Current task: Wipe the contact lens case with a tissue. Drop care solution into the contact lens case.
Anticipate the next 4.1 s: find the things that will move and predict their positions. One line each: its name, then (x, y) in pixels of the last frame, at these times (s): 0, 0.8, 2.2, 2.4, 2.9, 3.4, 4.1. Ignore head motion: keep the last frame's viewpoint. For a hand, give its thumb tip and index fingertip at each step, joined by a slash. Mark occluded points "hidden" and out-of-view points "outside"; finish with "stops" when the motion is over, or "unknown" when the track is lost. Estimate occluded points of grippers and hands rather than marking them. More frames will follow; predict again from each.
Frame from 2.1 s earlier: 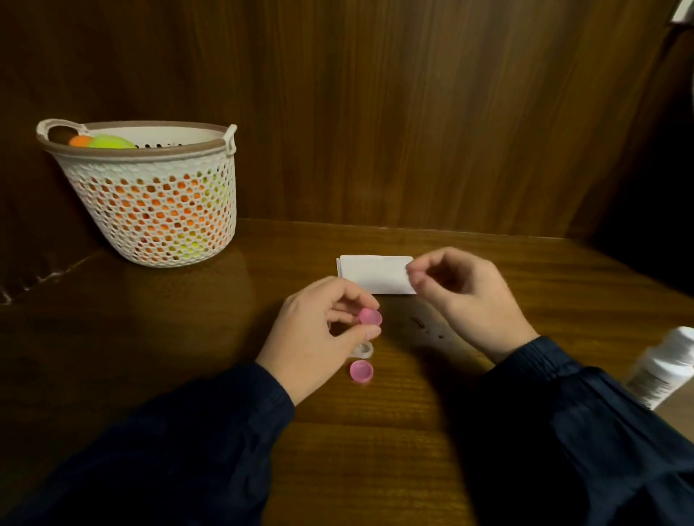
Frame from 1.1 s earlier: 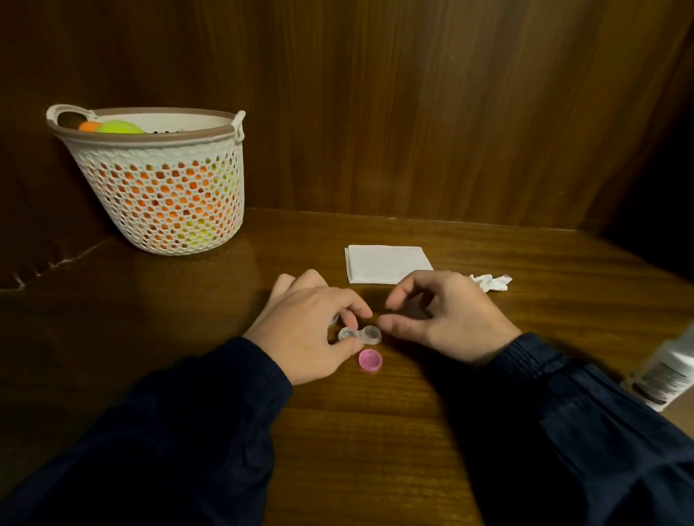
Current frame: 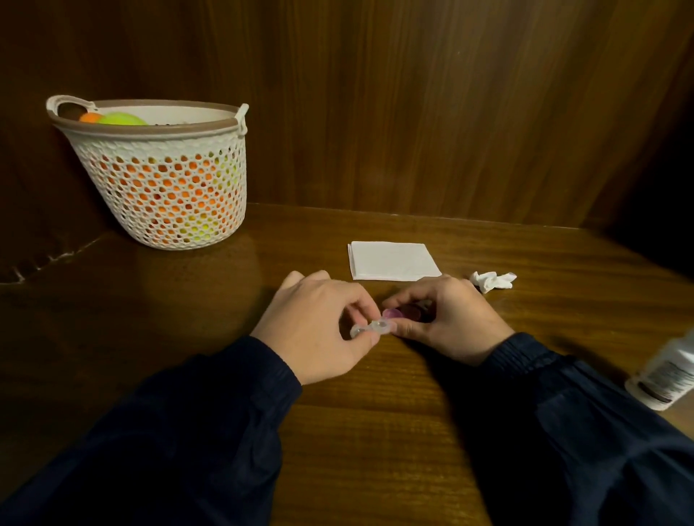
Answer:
clear contact lens case: (371, 328) hidden (406, 362) stops
white care solution bottle: (667, 374) (667, 374) (451, 333) (457, 325) (493, 315) (470, 290) (457, 304)
left hand: (381, 321)/(377, 310) (492, 350)/(460, 375) (462, 242)/(398, 326) (466, 222)/(433, 328) (501, 269)/(458, 321) (435, 281)/(437, 289) (410, 321)/(420, 322)
right hand: (382, 326)/(380, 305) outside (405, 357)/(422, 365) (405, 376)/(420, 336) (524, 272)/(485, 270) (480, 239)/(483, 252) (460, 246)/(453, 264)

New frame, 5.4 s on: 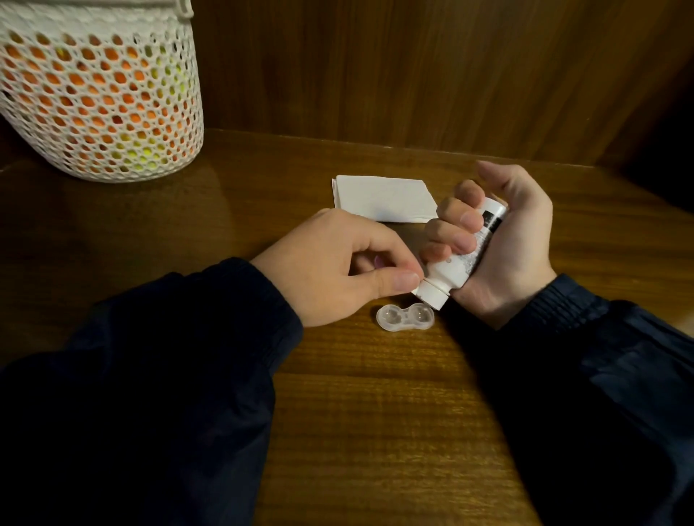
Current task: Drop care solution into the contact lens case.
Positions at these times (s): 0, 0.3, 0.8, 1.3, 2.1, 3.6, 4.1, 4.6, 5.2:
white care solution bottle: (461, 253) (461, 252) (462, 251) (462, 251) (462, 243) (431, 246) stops
left hand: (409, 280)/(420, 277) (411, 279)/(419, 276) (411, 280)/(420, 276) (412, 280)/(421, 275) (404, 266)/(411, 266) (387, 278)/(362, 286) stops
right hand: (474, 167)/(483, 203) (474, 167)/(483, 203) (476, 166)/(484, 203) (475, 166)/(486, 203) (476, 162)/(477, 194) (442, 159)/(448, 195) stops

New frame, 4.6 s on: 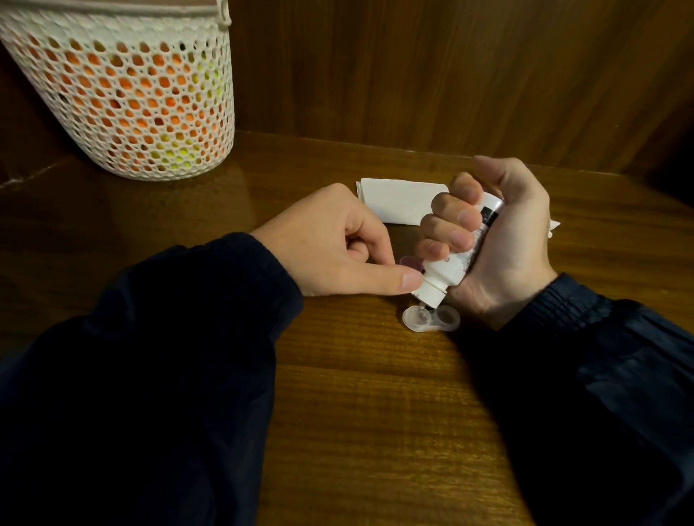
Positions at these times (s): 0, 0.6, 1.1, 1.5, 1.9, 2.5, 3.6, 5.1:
white care solution bottle: (458, 249) (457, 251) (456, 251) (456, 250) (500, 235) (495, 244) stops
left hand: (416, 278)/(389, 284) (416, 278)/(391, 285) (418, 280)/(390, 286) (416, 279)/(391, 286) (445, 270)/(424, 280) (439, 279)/(424, 288) (436, 276)/(424, 286) (440, 278)/(430, 286)
right hand: (470, 163)/(478, 201) (469, 162)/(476, 201) (468, 163)/(478, 202) (465, 163)/(469, 201) (512, 150)/(511, 182) (510, 154)/(511, 192) (513, 153)/(516, 193) (514, 155)/(517, 195)

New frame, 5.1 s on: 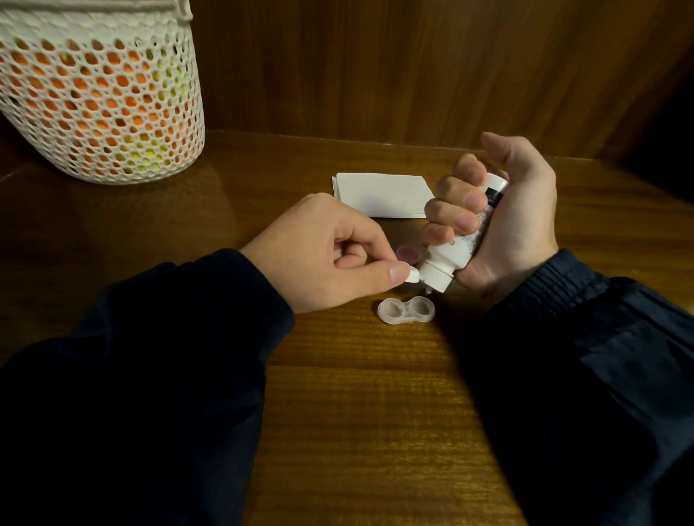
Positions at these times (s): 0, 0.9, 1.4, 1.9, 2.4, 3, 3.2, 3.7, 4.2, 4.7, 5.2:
white care solution bottle: (463, 232) (442, 234) (435, 239) (434, 239) (434, 239) (435, 237) (435, 237) (435, 237) (436, 238) (449, 226) (462, 231)
left hand: (410, 269)/(402, 278) (394, 262)/(378, 273) (388, 273)/(380, 284) (389, 273)/(380, 282) (390, 274)/(381, 285) (387, 272)/(379, 284) (385, 273)/(378, 283) (386, 275)/(379, 284) (387, 274)/(380, 285) (397, 261)/(389, 272) (410, 275)/(402, 276)
right hand: (479, 143)/(483, 182) (463, 147)/(458, 185) (451, 148)/(450, 191) (451, 147)/(450, 191) (452, 147)/(453, 190) (453, 147)/(451, 190) (455, 146)/(452, 192) (455, 146)/(453, 191) (453, 146)/(452, 190) (473, 131)/(454, 172) (491, 124)/(466, 180)

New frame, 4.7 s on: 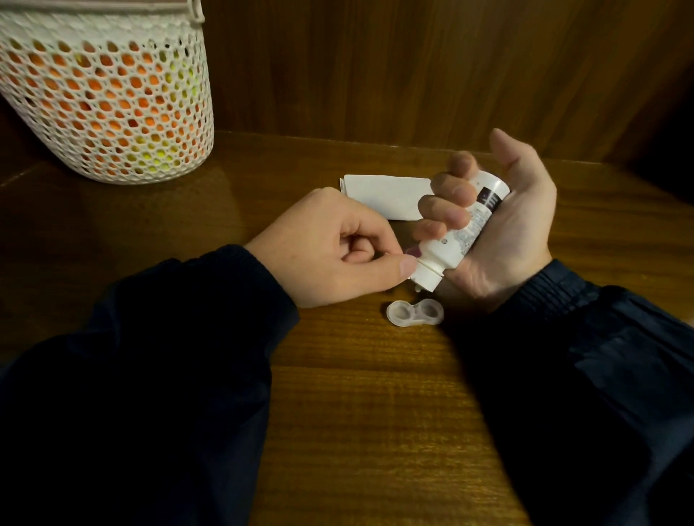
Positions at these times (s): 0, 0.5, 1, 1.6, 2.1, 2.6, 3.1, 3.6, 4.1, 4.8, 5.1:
white care solution bottle: (460, 230) (473, 235) (469, 239) (474, 237) (473, 238) (472, 238) (471, 238) (465, 230) (442, 241) stops
left hand: (407, 264)/(398, 275) (420, 278)/(411, 279) (414, 283)/(409, 287) (409, 279)/(414, 280) (408, 278)/(412, 280) (409, 279)/(412, 280) (409, 280)/(412, 281) (399, 267)/(399, 276) (391, 277)/(393, 282) stops
right hand: (484, 135)/(465, 176) (502, 129)/(477, 184) (493, 134)/(479, 191) (499, 135)/(489, 191) (496, 137)/(487, 190) (494, 137)/(487, 192) (494, 138)/(487, 192) (490, 137)/(476, 181) (460, 145)/(452, 194) (461, 141)/(458, 194) (463, 141)/(459, 195)

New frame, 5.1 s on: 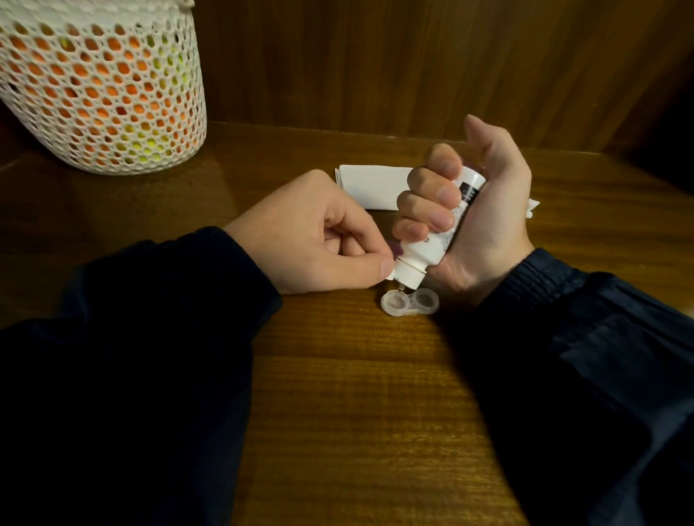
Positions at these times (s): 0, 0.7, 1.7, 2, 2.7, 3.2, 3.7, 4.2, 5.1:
white care solution bottle: (438, 228) (439, 227) (439, 226) (439, 226) (471, 221) stops
left hand: (383, 262)/(390, 266) (384, 264)/(391, 268) (382, 267)/(387, 269) (382, 267)/(389, 270) (413, 269)/(406, 268) stops
right hand: (459, 124)/(454, 180) (460, 122)/(455, 177) (459, 123)/(454, 178) (459, 123)/(454, 178) (498, 116)/(479, 168) (487, 119)/(470, 174) (490, 119)/(480, 178) (491, 115)/(484, 176) (490, 117)/(486, 178)

